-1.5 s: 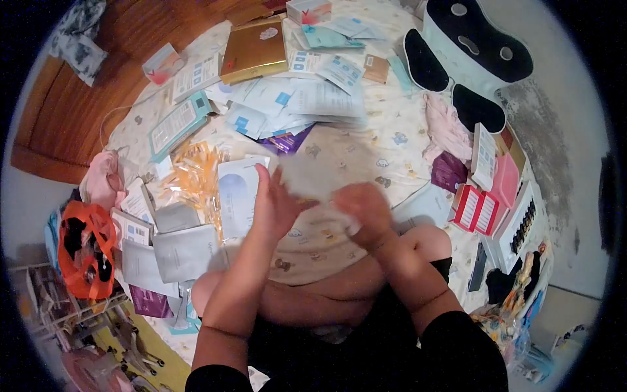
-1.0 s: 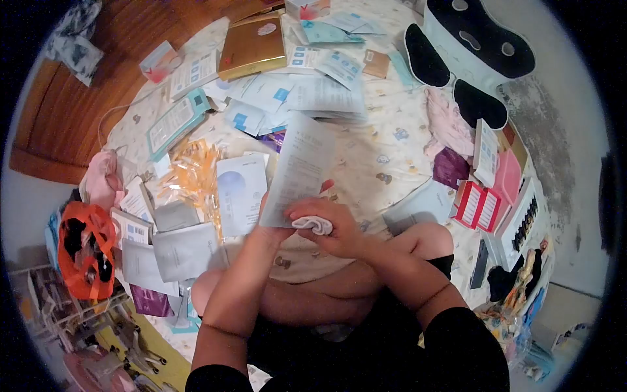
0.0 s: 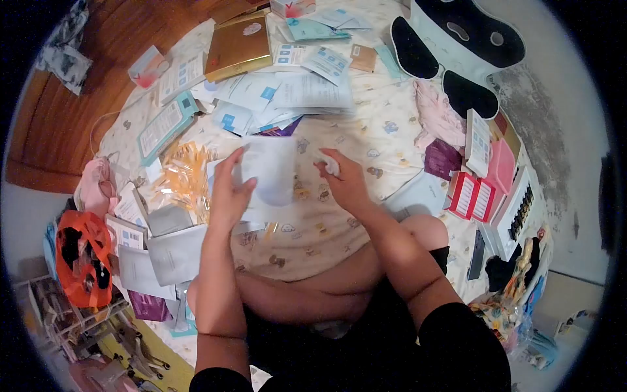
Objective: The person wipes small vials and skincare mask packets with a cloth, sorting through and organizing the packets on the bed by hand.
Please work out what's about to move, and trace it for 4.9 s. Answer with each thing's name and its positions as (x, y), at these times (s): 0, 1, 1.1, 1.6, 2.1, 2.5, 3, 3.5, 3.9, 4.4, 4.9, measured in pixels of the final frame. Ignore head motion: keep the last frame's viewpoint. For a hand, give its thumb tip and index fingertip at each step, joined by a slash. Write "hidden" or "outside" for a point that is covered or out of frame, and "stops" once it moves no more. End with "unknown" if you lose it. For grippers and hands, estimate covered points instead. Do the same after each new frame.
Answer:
crumpled white cloth: (329, 165) (323, 217) (295, 248) (291, 203) (276, 237) (338, 171) (367, 152) (297, 188) (316, 182) hidden hidden
white mask packet with lavender circle: (267, 179) (251, 154) stops
large silver-grey mask packet: (416, 197) (296, 201) (268, 213) (283, 227) (278, 240) (292, 213) (316, 208) (297, 182) (228, 194) (205, 197) (199, 202)
dark purple foil packet: (283, 128) (283, 128) (283, 128) (283, 128) (283, 128) (283, 128) (283, 128) (283, 128) (283, 128) (283, 128) (260, 114)
left hand: (252, 185)/(243, 152) (284, 174)/(292, 175) (283, 172)/(306, 184) (286, 177)/(322, 182) (289, 182)/(315, 184) (266, 168)/(269, 170) (306, 189)/(311, 182) (278, 173)/(286, 166) (200, 190)/(198, 173) (207, 173)/(192, 158) (220, 171)/(210, 154)
right hand: (323, 167)/(322, 150) (332, 215)/(317, 211) (304, 244)/(286, 246) (294, 205)/(282, 186) (278, 236)/(260, 219) (321, 165)/(314, 160) (347, 152)/(349, 143) (304, 191)/(295, 189) (306, 181)/(308, 169) (270, 119)/(248, 109) (275, 97)/(262, 86)

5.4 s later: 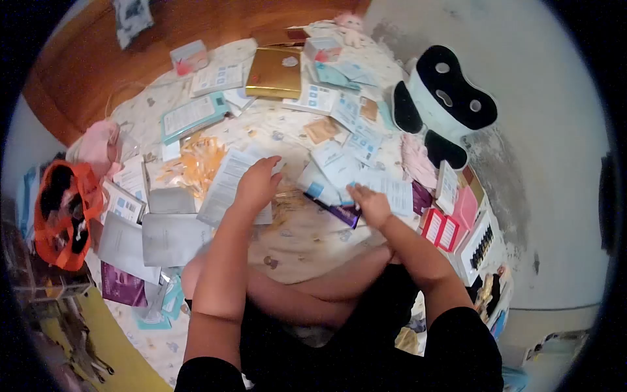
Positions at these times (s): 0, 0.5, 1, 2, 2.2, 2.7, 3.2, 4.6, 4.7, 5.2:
crumpled white cloth: hidden hidden hidden (320, 177) (316, 188) (350, 167) (317, 191) (327, 184) (325, 190) (326, 175)
large silver-grey mask packet: (230, 189) (281, 182) stops
white mask packet with blue square: hidden (346, 182) (340, 179) (316, 203) (313, 198) (320, 193) (312, 193) (252, 183) stops
white mask packet with blue square: hidden hidden hidden (361, 176) (361, 176) (361, 176) (361, 176) (323, 184) (323, 189) (332, 192)
dark purple foil packet: (337, 211) (352, 226) stops
large pale blue mask packet: (389, 193) (387, 208) stops
left hand: (279, 176)/(277, 159) (332, 199)/(328, 179) (328, 188)/(321, 184) (302, 173)/(326, 173) (299, 170)/(316, 172) (308, 169)/(318, 171) (294, 167)/(324, 166) (307, 175)/(313, 172) (309, 174)/(321, 177) (312, 171)/(333, 177)
right hand: (361, 200)/(351, 186) (355, 207)/(359, 187) (345, 196)/(347, 191) (322, 193)/(322, 171) (320, 197)/(323, 176) (344, 171)/(344, 163) (322, 199)/(319, 182) (317, 194)/(321, 173) (315, 197)/(318, 177) (325, 188)/(328, 171)

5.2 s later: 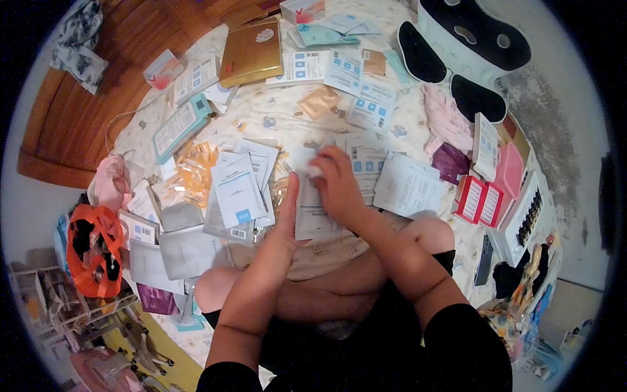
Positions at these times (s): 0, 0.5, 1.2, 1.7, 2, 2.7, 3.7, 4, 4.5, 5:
crumpled white cloth: (312, 169) (291, 202) (296, 205) (295, 201) hidden hidden (310, 174) (296, 206) (353, 150) (292, 212)
white mask packet with blue square: (315, 194) (309, 184) (301, 177) (312, 197) (356, 190) (248, 160) (252, 156) stops
white mask packet with blue square: (368, 167) (368, 167) (368, 167) (368, 167) (365, 163) (360, 157) (320, 198) (304, 186) (320, 188) (293, 175)
left hand: (288, 173)/(325, 167) (269, 171)/(306, 165) (290, 168)/(300, 165) (298, 170)/(323, 166) (336, 197)/(337, 177) (235, 171)/(213, 160) (289, 171)/(325, 169) (274, 168)/(309, 160) (298, 171)/(316, 168) (297, 174)/(319, 162)
right hand: (316, 183)/(312, 164) (299, 218)/(291, 207) (304, 206)/(303, 188) (304, 213)/(295, 197) (348, 160)/(351, 143) (351, 187)/(356, 150) (305, 194)/(304, 162) (297, 213)/(295, 180) (344, 148)/(340, 140) (294, 224)/(282, 203)

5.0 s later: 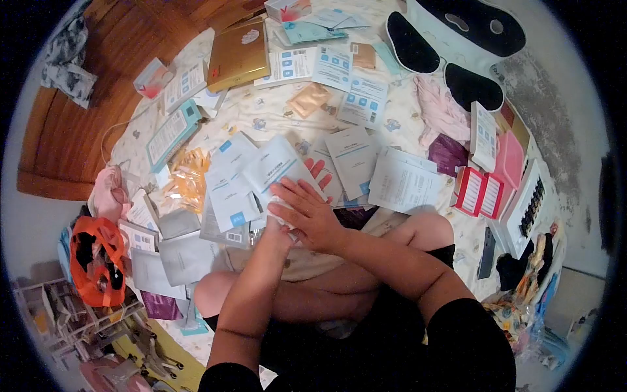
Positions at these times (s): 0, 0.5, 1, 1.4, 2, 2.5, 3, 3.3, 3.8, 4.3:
crumpled white cloth: (281, 216) (293, 188) (306, 182) (315, 178) (304, 182) (286, 221) (337, 153) (296, 219) hidden hidden
white mask packet with blue square: (281, 178) (292, 176) (242, 164) (234, 166) stops
white mask packet with blue square: (353, 161) (353, 161) (349, 153) (301, 179) (305, 206) (298, 194) (307, 185) (301, 193) (337, 183) (221, 163)
left hand: (285, 177)/(308, 163) (280, 186)/(299, 172) (246, 172)/(234, 162) (284, 170)/(291, 166) (282, 178)/(312, 169) (274, 176)/(312, 163) (287, 175)/(286, 162) (300, 179)/(315, 169) (338, 204)/(332, 186) (239, 171)/(211, 158)
right hand: (285, 228)/(270, 207) (302, 198)/(288, 177) (339, 169)/(345, 146) (309, 184)/(310, 159) (291, 198)/(298, 161) (281, 231)/(277, 197) (342, 144)/(333, 140) (286, 233)/(285, 206) (338, 149)/(344, 134) (337, 180)/(354, 153)

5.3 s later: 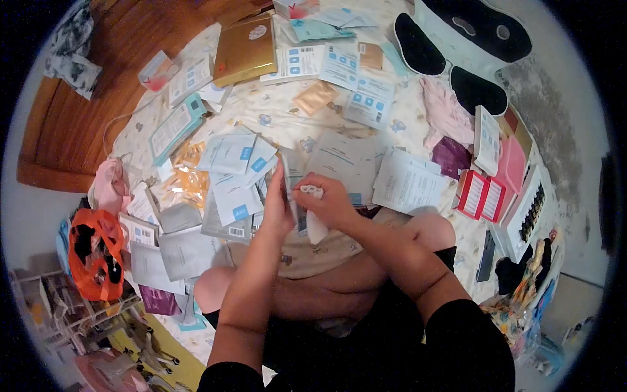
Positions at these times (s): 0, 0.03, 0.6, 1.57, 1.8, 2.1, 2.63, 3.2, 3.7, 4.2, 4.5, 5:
crumpled white cloth: (313, 208) (312, 208) (323, 182) (346, 163) (298, 210) (309, 170) (317, 175) (324, 179) (290, 217) (303, 177) (314, 155) (352, 148)
white mask packet with blue square: (290, 191) (298, 192) (320, 207) (308, 178) (304, 181) (311, 181) (235, 164) (229, 169) stops
white mask packet with blue square: (334, 159) (334, 159) (334, 159) (334, 159) (334, 159) (334, 159) (334, 159) (327, 166) (305, 188) (313, 209) (308, 202) (306, 186)
left hand: (278, 164)/(302, 160) (279, 166)/(304, 162) (299, 177)/(325, 175) (290, 169)/(288, 156) (306, 179)/(315, 168) (314, 193)/(321, 182) (256, 165)/(211, 150) (288, 168)/(298, 168) (277, 166)/(315, 162) (284, 173)/(314, 166) (281, 171)/(312, 163) (282, 171)/(286, 164)
right hand: (296, 198)/(299, 191) (295, 202)/(298, 193) (305, 189)/(318, 164) (344, 153)/(339, 145) (295, 218)/(293, 206) (309, 196)/(305, 180) (325, 194)/(325, 169) (324, 182)/(329, 175) (289, 235)/(284, 202) (307, 191)/(304, 161) (308, 189)/(306, 163) (346, 149)/(355, 132)

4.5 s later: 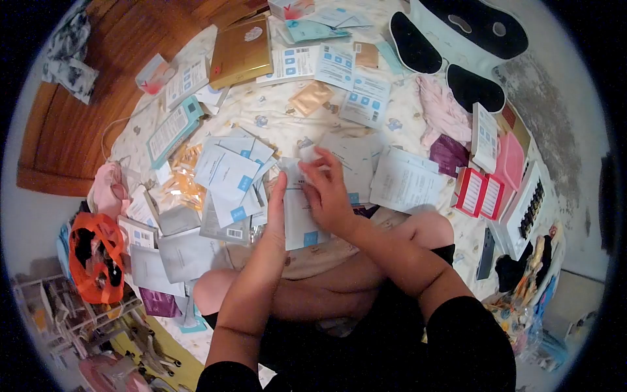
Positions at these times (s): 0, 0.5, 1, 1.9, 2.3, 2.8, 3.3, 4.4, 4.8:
crumpled white cloth: (310, 156) (348, 148) (284, 222) (288, 219) (290, 217) (303, 176) (295, 190) (336, 156) hidden
white mask packet with blue square: (304, 203) (302, 187) (298, 200) (228, 189) (228, 189) (228, 189) (228, 189) (228, 189) hidden
white mask packet with blue square: (352, 168) (352, 168) (352, 168) (334, 164) (290, 182) (301, 203) (297, 218) (285, 172) (226, 186)
left hand: (277, 172)/(308, 164) (278, 172)/(282, 165) (283, 170)/(313, 159) (302, 177)/(292, 162) (256, 162)/(297, 156) (280, 171)/(309, 162) (283, 177)/(304, 161) (304, 188)/(289, 162) (265, 171)/(227, 146)
right hand: (305, 190)/(302, 164) (342, 149)/(350, 132) (299, 227)/(279, 216) (319, 196)/(320, 190) (302, 218)/(288, 201) (302, 187)/(302, 160) (297, 198)/(292, 176) (339, 171)/(337, 148) (345, 205)/(338, 163)

